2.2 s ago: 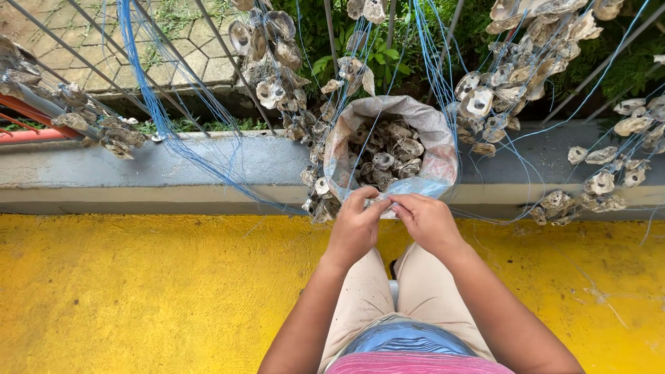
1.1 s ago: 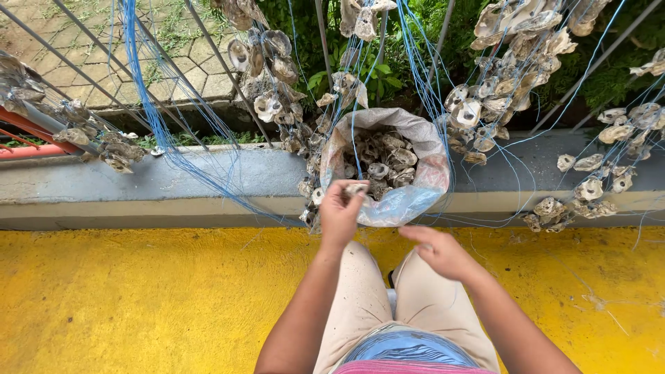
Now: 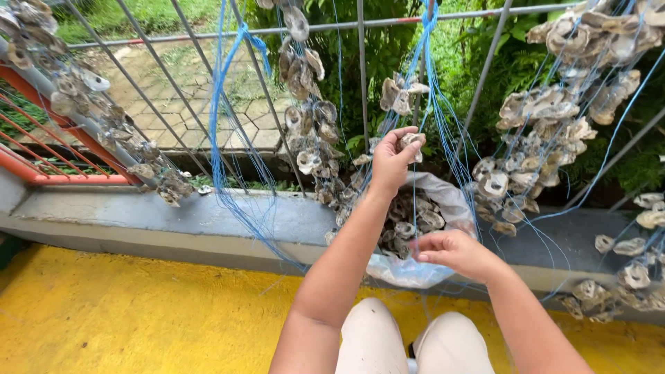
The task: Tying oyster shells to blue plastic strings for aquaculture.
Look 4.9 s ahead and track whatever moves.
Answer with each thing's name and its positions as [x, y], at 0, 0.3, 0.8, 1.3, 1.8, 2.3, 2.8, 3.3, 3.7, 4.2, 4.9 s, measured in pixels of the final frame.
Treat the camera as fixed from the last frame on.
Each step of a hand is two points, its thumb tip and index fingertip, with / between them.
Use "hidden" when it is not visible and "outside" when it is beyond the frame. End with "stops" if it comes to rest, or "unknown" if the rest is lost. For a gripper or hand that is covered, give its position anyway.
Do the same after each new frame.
tan oyster shell: [412, 143] [435, 139] [435, 106] [424, 76] [427, 86] [422, 79] [430, 81] [432, 77] [425, 79] [433, 82] [430, 83]
blue plastic string: [415, 208] [440, 204] [437, 141] [438, 108] [434, 66] [435, 67] [432, 65] [431, 57] [439, 97] [442, 194] [442, 101]
left hand: [418, 142]/[415, 129] [441, 138]/[439, 123] [442, 107]/[442, 92] [423, 75]/[425, 66] [425, 71]/[429, 70] [421, 58]/[428, 61] [432, 61]/[426, 67] [433, 56]/[437, 62] [424, 60]/[426, 65] [435, 61]/[436, 65] [432, 64]/[434, 67]
right hand: [420, 256]/[412, 249] [430, 174]/[423, 174] [431, 132]/[425, 135] [442, 118]/[444, 110] [443, 47]/[448, 53] [446, 52]/[445, 56] [435, 54]/[435, 54] [436, 47]/[434, 56] [441, 108]/[440, 110] [450, 315]/[435, 299] [447, 106]/[442, 113]

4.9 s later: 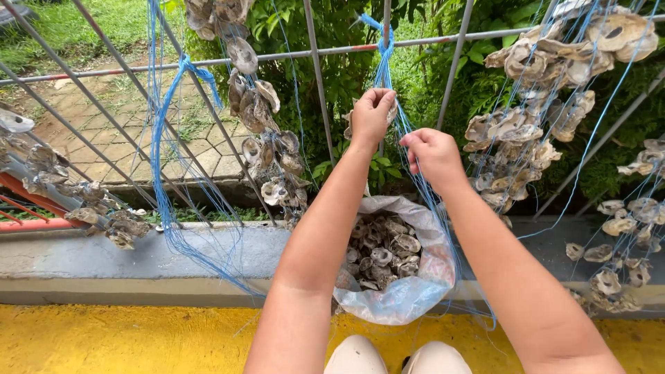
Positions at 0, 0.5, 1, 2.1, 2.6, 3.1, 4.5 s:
tan oyster shell: [391, 111] [389, 111] [387, 113] hidden [390, 118] [404, 120] [390, 131]
blue plastic string: [404, 130] [441, 191] [431, 196] [401, 126] [397, 137] [397, 138] [410, 193]
left hand: [391, 93]/[392, 94] [387, 93]/[392, 96] [386, 97]/[390, 98] [389, 107]/[391, 101] [390, 103]/[397, 104] [394, 105]/[398, 106] [371, 225]/[364, 225]
right hand: [409, 137]/[405, 143] [440, 196]/[438, 182] [404, 205]/[397, 206] [407, 127]/[403, 132] [401, 141]/[398, 145] [400, 147]/[396, 143] [409, 204]/[401, 204]

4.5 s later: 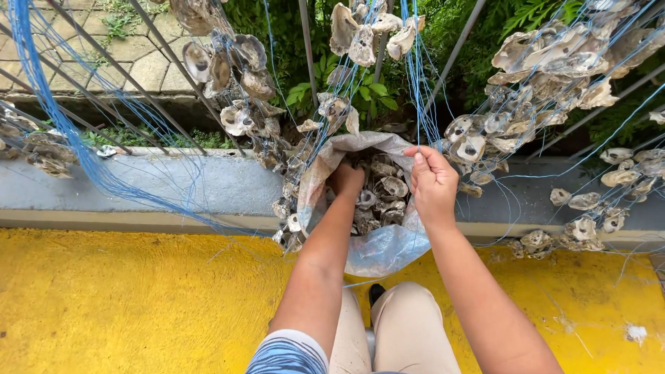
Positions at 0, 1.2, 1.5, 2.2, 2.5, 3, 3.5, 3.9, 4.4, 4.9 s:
white-rimmed oyster shell: hidden hidden hidden hidden hidden [377, 178] [361, 191] [347, 210] [331, 197] [348, 231]
blue plastic string: [419, 140] [436, 146] [439, 149] [445, 153] [443, 154] [440, 166] [395, 209] [389, 248] [497, 268] [520, 263]
left hand: [360, 166]/[351, 164] [381, 191]/[371, 172] [345, 197]/[341, 195] [362, 178]/[361, 177] [371, 180]/[365, 175] [371, 186]/[364, 174] [366, 184]/[371, 164] [341, 202]/[346, 193] [323, 192]/[326, 181] [352, 222]/[361, 211]
right hand: [417, 154]/[406, 153] [435, 160]/[425, 159] [438, 160]/[427, 159] [444, 165]/[433, 164] [443, 165]/[432, 164] [440, 177]/[428, 176] [395, 223]/[387, 216] [427, 287]/[425, 275] outside [362, 264]/[362, 258]

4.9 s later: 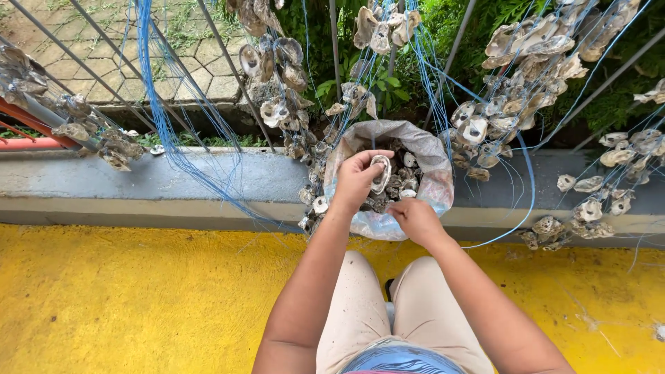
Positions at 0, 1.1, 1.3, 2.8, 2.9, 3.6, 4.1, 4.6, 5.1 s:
white-rimmed oyster shell: [380, 172] [385, 195] [385, 196] [385, 188] [386, 184] [377, 175] [377, 167] [409, 179] [410, 167]
blue plastic string: [530, 197] [510, 221] [506, 217] [396, 161] [391, 184] [377, 202] [390, 197] [397, 141] [403, 119]
left hand: [384, 164]/[391, 154] [383, 201]/[389, 166] [383, 201]/[388, 167] [375, 186]/[383, 171] [374, 186]/[382, 167] [368, 181]/[377, 162] [371, 169]/[380, 152] [400, 176]/[412, 158] [400, 174]/[398, 132]
right hand: [390, 212]/[390, 209] [411, 201]/[403, 195] [406, 203]/[400, 197] [404, 191]/[418, 164] [397, 198]/[404, 180] [392, 221]/[384, 217] [402, 229]/[391, 229] [408, 188]/[401, 173] [422, 176]/[419, 177]

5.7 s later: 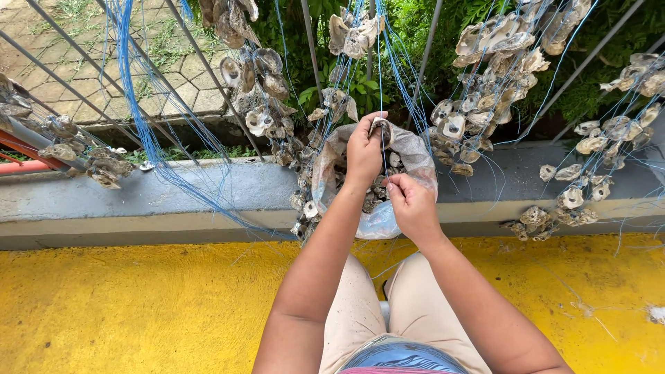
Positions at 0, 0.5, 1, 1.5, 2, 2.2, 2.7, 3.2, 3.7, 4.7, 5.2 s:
white-rimmed oyster shell: [380, 131] [380, 126] [384, 125] [378, 131] [380, 131] [379, 129] [377, 128] [367, 126] [362, 125] [384, 129] [380, 121]
blue plastic string: [384, 161] [390, 158] [400, 152] [378, 88] [374, 86] [371, 99] [352, 108] [372, 149] [410, 155] [389, 119] [390, 145]
left hand: [381, 126]/[386, 113] [380, 124]/[385, 109] [381, 131]/[383, 106] [371, 114]/[382, 116] [370, 109]/[384, 110] [369, 109]/[372, 97] [366, 108]/[374, 105] [356, 111]/[366, 107] [353, 109]/[363, 106] [384, 112]/[393, 109] [389, 115]/[391, 113]
right hand: [389, 184]/[385, 184] [397, 182]/[394, 182] [413, 173]/[407, 172] [398, 82]/[399, 77] [384, 88]/[390, 83] [382, 93]/[379, 88] [374, 109]/[377, 102] [377, 193]/[384, 191] [424, 304]/[386, 242] [408, 124]/[402, 137] [400, 148]/[397, 159]

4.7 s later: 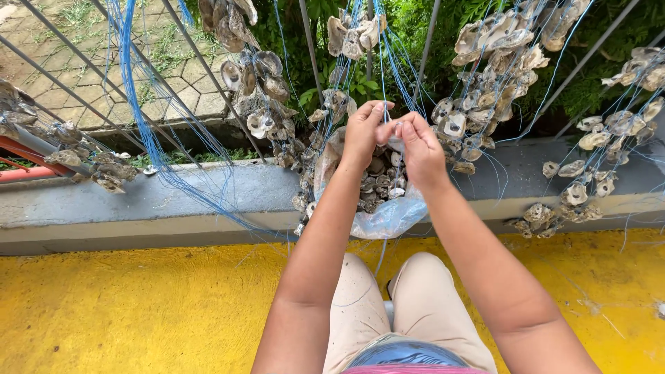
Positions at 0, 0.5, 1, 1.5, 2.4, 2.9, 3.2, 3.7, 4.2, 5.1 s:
white-rimmed oyster shell: [382, 127] [378, 119] [375, 124] [335, 118] [353, 113] stops
blue plastic string: [387, 116] [389, 143] [388, 149] [364, 164] [421, 230] [449, 181] [450, 197] [439, 208] [430, 208] [430, 207]
left hand: [382, 110]/[391, 107] [388, 113]/[389, 111] [386, 117]/[387, 122] [339, 120]/[341, 116] [386, 212]/[396, 177] [347, 211]/[350, 209] [350, 206]/[349, 207] [404, 193]/[396, 179] [360, 183]/[356, 181] [364, 183]/[361, 181]
right hand: [406, 121]/[400, 134] [399, 146]/[396, 157] [388, 161]/[387, 168] [386, 199]/[383, 195] [417, 203]/[410, 198] [499, 163]/[492, 159] [495, 172]/[492, 166] [466, 196]/[464, 189] [447, 199]/[445, 192] [448, 199]/[445, 192]

